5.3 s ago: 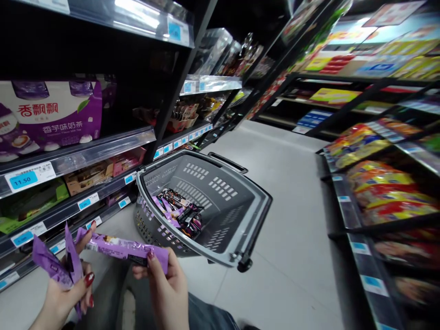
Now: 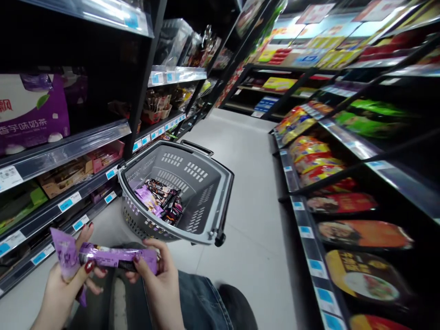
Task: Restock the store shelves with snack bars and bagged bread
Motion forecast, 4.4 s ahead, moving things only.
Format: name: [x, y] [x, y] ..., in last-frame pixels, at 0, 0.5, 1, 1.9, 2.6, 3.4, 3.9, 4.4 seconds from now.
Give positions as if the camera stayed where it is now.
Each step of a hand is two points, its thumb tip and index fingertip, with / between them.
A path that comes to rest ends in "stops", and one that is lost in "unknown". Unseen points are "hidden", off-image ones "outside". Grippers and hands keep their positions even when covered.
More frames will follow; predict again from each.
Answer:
purple stick packet: [118, 258] [115, 257] [172, 202] hidden hidden hidden hidden hidden
purple stick packet: [70, 263] [65, 259] [59, 261] [92, 251] [91, 270] [92, 241] [106, 246] [111, 258]
left hand: [96, 257]/[80, 228] [90, 253]/[86, 231] [77, 258]/[80, 238] [80, 261]/[88, 250] [91, 291]/[94, 283] [56, 253]/[59, 229] [81, 262]/[81, 264] [112, 284]/[103, 298]
right hand: [135, 251]/[142, 245] [135, 252]/[133, 251] [193, 201]/[187, 195] [104, 208]/[103, 207] [108, 234]/[107, 230] [120, 239]/[120, 233] [125, 231]/[129, 239] [108, 265]/[111, 271]

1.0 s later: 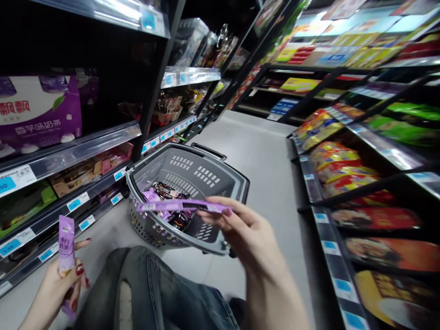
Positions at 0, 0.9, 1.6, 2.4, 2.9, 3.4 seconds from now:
purple stick packet: [67, 261] [100, 253] [100, 273] [101, 243] [115, 249] [118, 261]
left hand: [85, 259]/[87, 239] [88, 263]/[96, 252] [99, 295]/[102, 286] [64, 253]/[67, 229] [89, 263]/[88, 265] [119, 288]/[110, 301]
right hand: [208, 208]/[201, 201] [113, 210]/[112, 208] [117, 238]/[116, 232] [130, 244]/[129, 237] [135, 235]/[138, 243] [116, 269]/[119, 275]

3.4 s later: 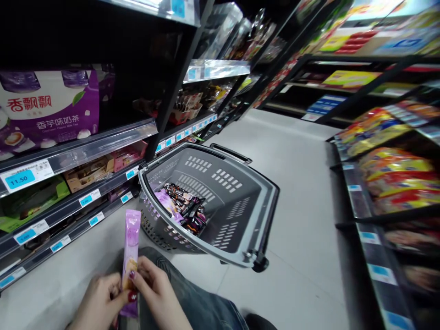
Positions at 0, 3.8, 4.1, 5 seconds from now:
purple stick packet: hidden hidden [139, 261] [122, 245]
purple stick packet: hidden [128, 252] [118, 269] [62, 267]
left hand: [130, 288]/[120, 300] [133, 262]/[130, 246] [134, 286]/[126, 252] [81, 299]/[96, 249]
right hand: [129, 269]/[131, 276] [138, 249]/[140, 252] [136, 251]/[140, 255] [158, 249]/[144, 244]

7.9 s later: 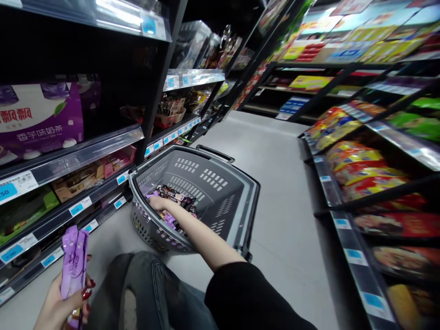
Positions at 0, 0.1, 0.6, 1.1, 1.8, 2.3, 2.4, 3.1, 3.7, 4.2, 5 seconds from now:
purple stick packet: hidden hidden [114, 267] [132, 282] [123, 265] [119, 260] [120, 260] [116, 264] [192, 182] [160, 209] hidden
purple stick packet: hidden hidden hidden hidden hidden hidden hidden hidden hidden [94, 283] [133, 281]
purple stick packet: [74, 273] [76, 272] [102, 278] [93, 280] [57, 273] [57, 272] [59, 273] [50, 272] [77, 288] [81, 284] [90, 283]
left hand: [94, 284]/[81, 255] [96, 283]/[85, 256] [123, 292]/[114, 265] [101, 280]/[110, 265] [77, 265]/[70, 251] [75, 263]/[70, 245] [77, 264]/[71, 246] [71, 268]/[66, 245] [94, 275]/[92, 264] [97, 270]/[93, 268] [106, 275]/[108, 271]
right hand: [148, 182]/[150, 190] [154, 179]/[154, 187] [108, 251]/[119, 247] [159, 242]/[158, 245] [155, 262]/[154, 253] [146, 259]/[146, 248] [145, 258]/[146, 248] [149, 261]/[148, 249] [173, 195]/[178, 198] [158, 188]/[158, 192] [164, 239]/[162, 245]

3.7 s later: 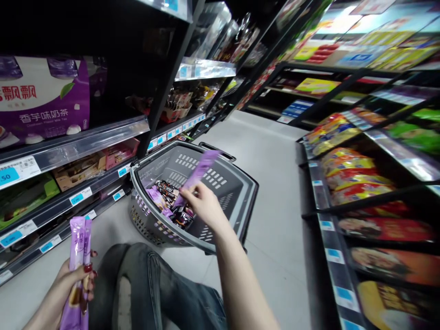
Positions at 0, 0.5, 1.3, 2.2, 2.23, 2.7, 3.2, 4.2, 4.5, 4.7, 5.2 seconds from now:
purple stick packet: [196, 176] [160, 201] hidden hidden hidden hidden hidden hidden hidden hidden hidden
purple stick packet: hidden [95, 269] [136, 269] [125, 249] [125, 249] [125, 250] [132, 252] hidden hidden hidden hidden
purple stick packet: hidden hidden hidden hidden hidden hidden hidden [103, 257] [122, 256] [122, 268] [117, 272]
purple stick packet: [78, 273] [82, 269] [91, 269] [66, 260] [66, 260] [65, 260] [74, 266] [89, 254] [103, 258] [99, 266] [88, 266]
left hand: [95, 262]/[92, 251] [98, 257]/[93, 255] [107, 262]/[109, 259] [85, 252]/[82, 233] [85, 252]/[80, 231] [86, 256]/[73, 224] [93, 256]/[88, 241] [110, 261]/[106, 252] [117, 275]/[116, 256] [114, 296]/[106, 282] [97, 298]/[88, 284]
right hand: [175, 189]/[180, 192] [160, 181]/[160, 185] [170, 230]/[165, 237] [160, 245]/[156, 234] [160, 245]/[156, 234] [159, 244]/[156, 235] [127, 272]/[126, 243] [138, 200]/[136, 203] [125, 241]/[128, 238] [134, 247]/[134, 248] [135, 247]/[133, 250]

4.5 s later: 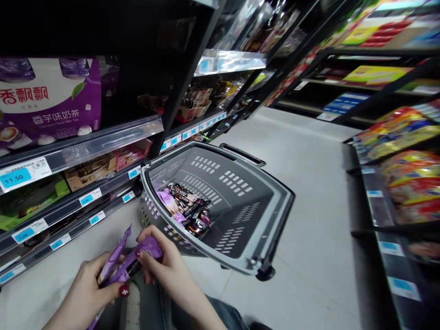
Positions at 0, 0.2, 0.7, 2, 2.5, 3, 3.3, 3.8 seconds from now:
purple stick packet: [131, 264] [131, 278] [126, 282] [110, 258] [206, 209] [169, 197] hidden hidden
purple stick packet: [111, 264] [107, 272] [96, 271] [63, 239] [54, 243] [75, 266] [85, 269] [102, 280]
left hand: [126, 284]/[125, 262] [122, 306]/[114, 291] [103, 307]/[95, 290] [85, 247]/[81, 244] [74, 244]/[72, 245] [85, 254]/[92, 250] [93, 257]/[103, 257] [115, 287]/[113, 278]
right hand: [134, 248]/[138, 245] [144, 256]/[145, 257] [145, 257]/[143, 260] [135, 258]/[139, 262] [213, 215]/[216, 214] [169, 188]/[167, 198] [167, 179]/[164, 183] [117, 231]/[122, 236]

